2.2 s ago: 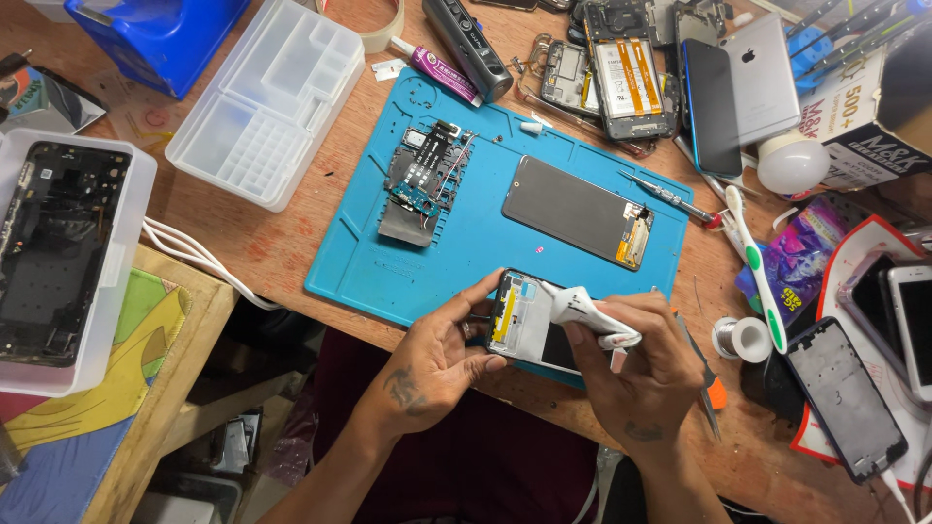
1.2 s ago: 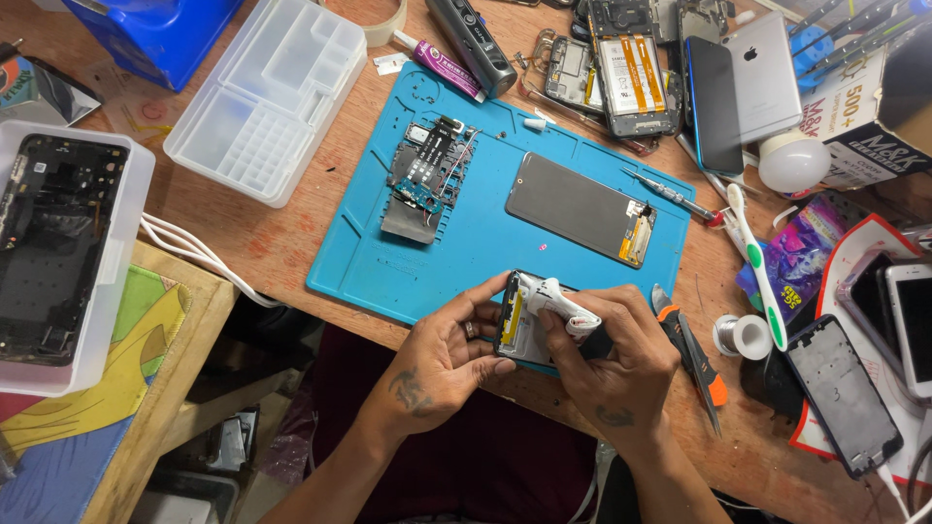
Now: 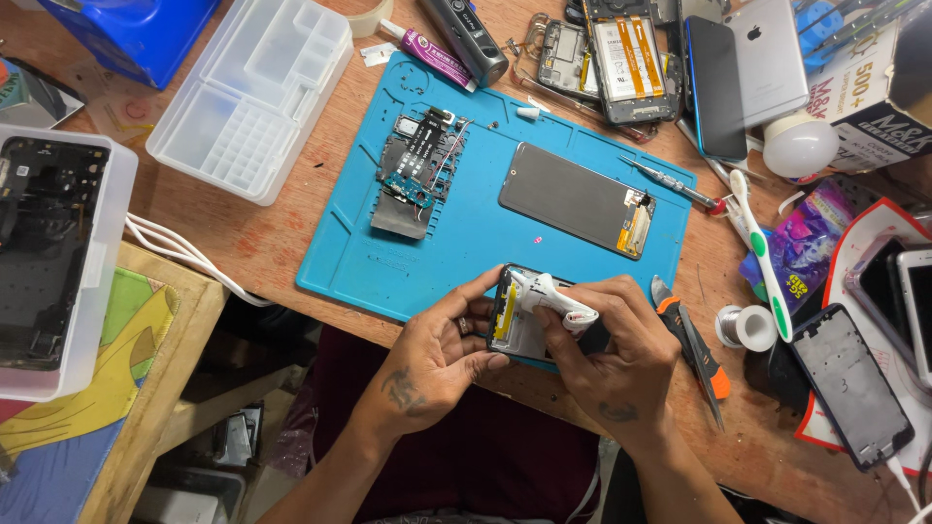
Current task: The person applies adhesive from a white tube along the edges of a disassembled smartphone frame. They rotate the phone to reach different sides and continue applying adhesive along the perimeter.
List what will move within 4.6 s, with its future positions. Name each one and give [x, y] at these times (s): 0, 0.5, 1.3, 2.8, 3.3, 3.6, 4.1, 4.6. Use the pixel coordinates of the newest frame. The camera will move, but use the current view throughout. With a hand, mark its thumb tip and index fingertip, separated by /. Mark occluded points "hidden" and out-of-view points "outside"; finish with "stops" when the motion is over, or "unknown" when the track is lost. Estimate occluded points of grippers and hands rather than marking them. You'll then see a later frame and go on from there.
right hand: [542, 313]/[559, 290] [542, 313]/[557, 287] [541, 319]/[555, 295] [540, 323]/[554, 300] [539, 328]/[554, 308] [540, 324]/[553, 301] [537, 330]/[554, 312] [538, 331]/[553, 313]

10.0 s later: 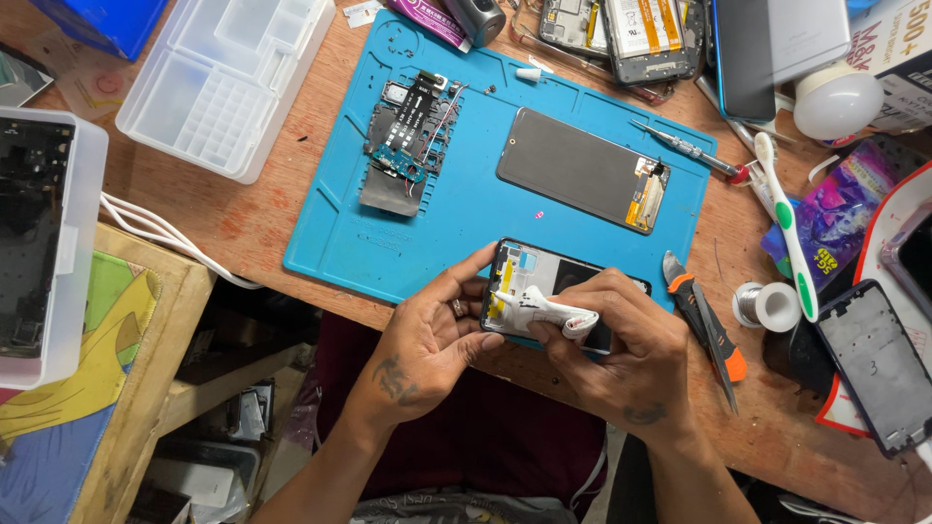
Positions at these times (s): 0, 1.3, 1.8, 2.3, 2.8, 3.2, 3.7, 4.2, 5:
white adhesive tube: [553, 313] [553, 314] [548, 324] [548, 325] [549, 326] [547, 328] [546, 331] [546, 329] [548, 322]
right hand: [536, 330]/[549, 307] [536, 332]/[548, 308] [533, 342]/[543, 315] [534, 344]/[543, 318] [535, 342]/[544, 318] [534, 347]/[543, 321] [534, 351]/[540, 324] [532, 350]/[541, 323] [534, 342]/[542, 315]

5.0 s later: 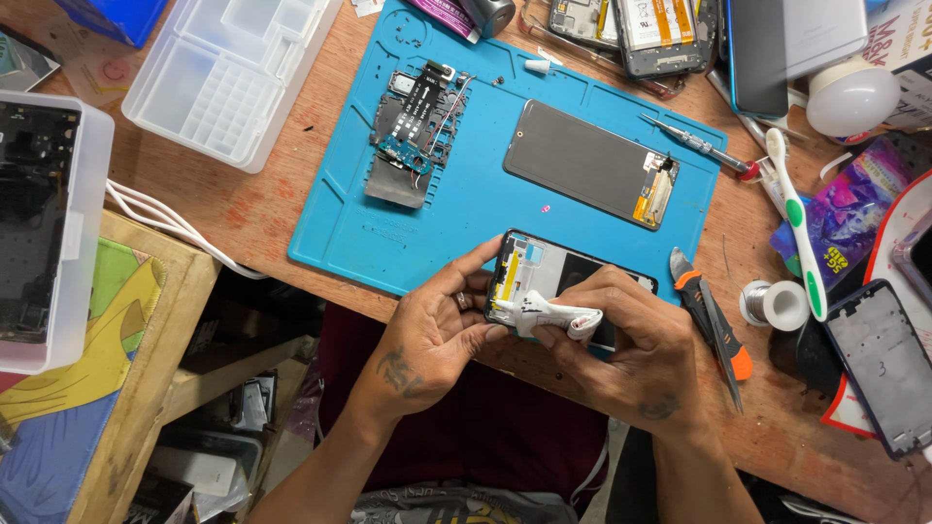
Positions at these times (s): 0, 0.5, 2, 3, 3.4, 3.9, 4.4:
white adhesive tube: [555, 314] [594, 322] [723, 314] [686, 266] [679, 278] [683, 286] [654, 312]
smartphone frame with black panel and yellow strip: [568, 298] [568, 298] [532, 257] [563, 269] [548, 267] [545, 251] [522, 270]
left hand: [507, 332]/[503, 240] [509, 333]/[503, 240] [509, 214]/[505, 159] [480, 295]/[525, 223] [422, 234]/[484, 245] [413, 267]/[498, 214] [407, 236]/[496, 227]
right hand: [540, 335]/[549, 308] [583, 348]/[590, 321] [743, 335]/[717, 299] [721, 282]/[692, 254] [715, 287]/[694, 277] [717, 294]/[690, 276] [691, 328]/[659, 307]

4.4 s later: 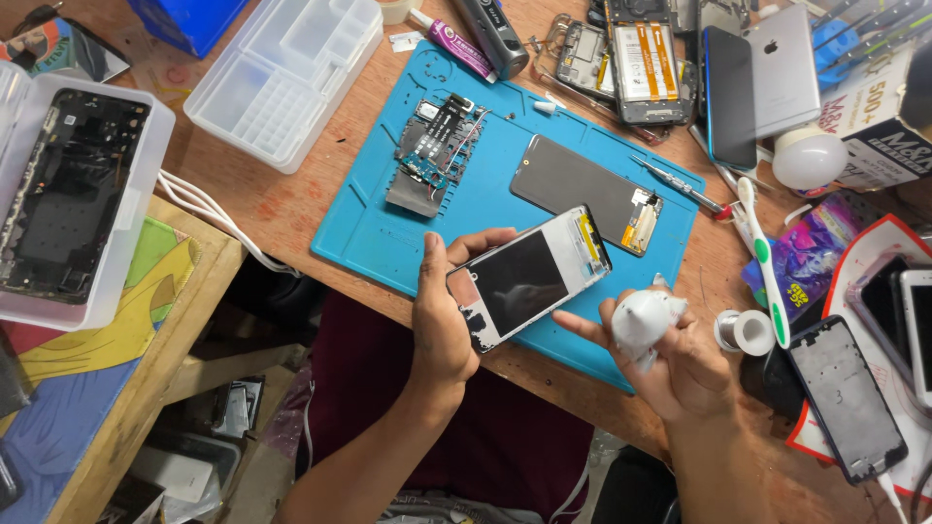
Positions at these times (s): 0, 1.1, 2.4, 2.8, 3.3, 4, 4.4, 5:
white adhesive tube: [645, 320] [529, 290] [517, 296] stops
left hand: [429, 238]/[507, 238] [409, 227]/[518, 227] [404, 232]/[515, 227] stops
right hand: [678, 334]/[650, 316] [527, 312]/[533, 280] [513, 316]/[518, 283] [511, 314]/[517, 282] stops

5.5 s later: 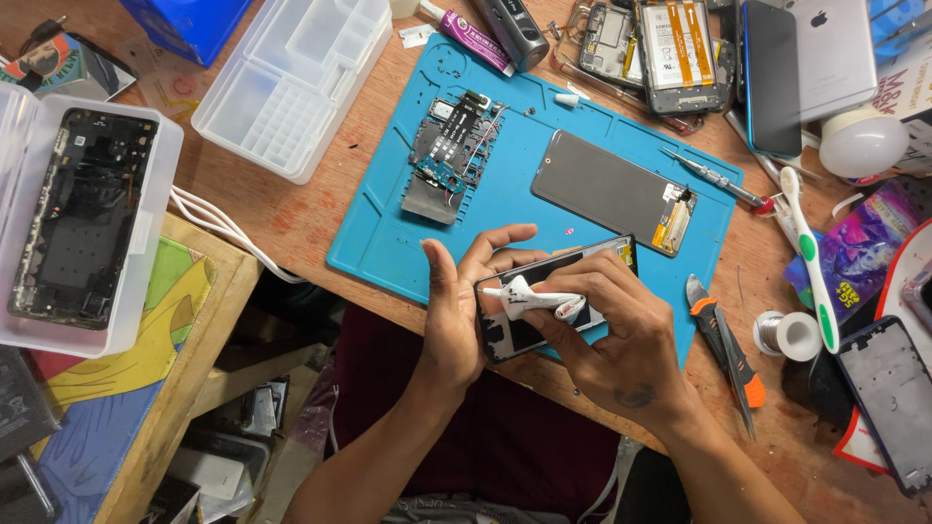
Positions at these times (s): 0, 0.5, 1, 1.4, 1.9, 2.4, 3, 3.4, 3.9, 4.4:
right hand: [528, 319]/[538, 291] [527, 316]/[540, 288] [524, 320]/[539, 295] [528, 326]/[539, 301] [530, 328]/[544, 307] stops

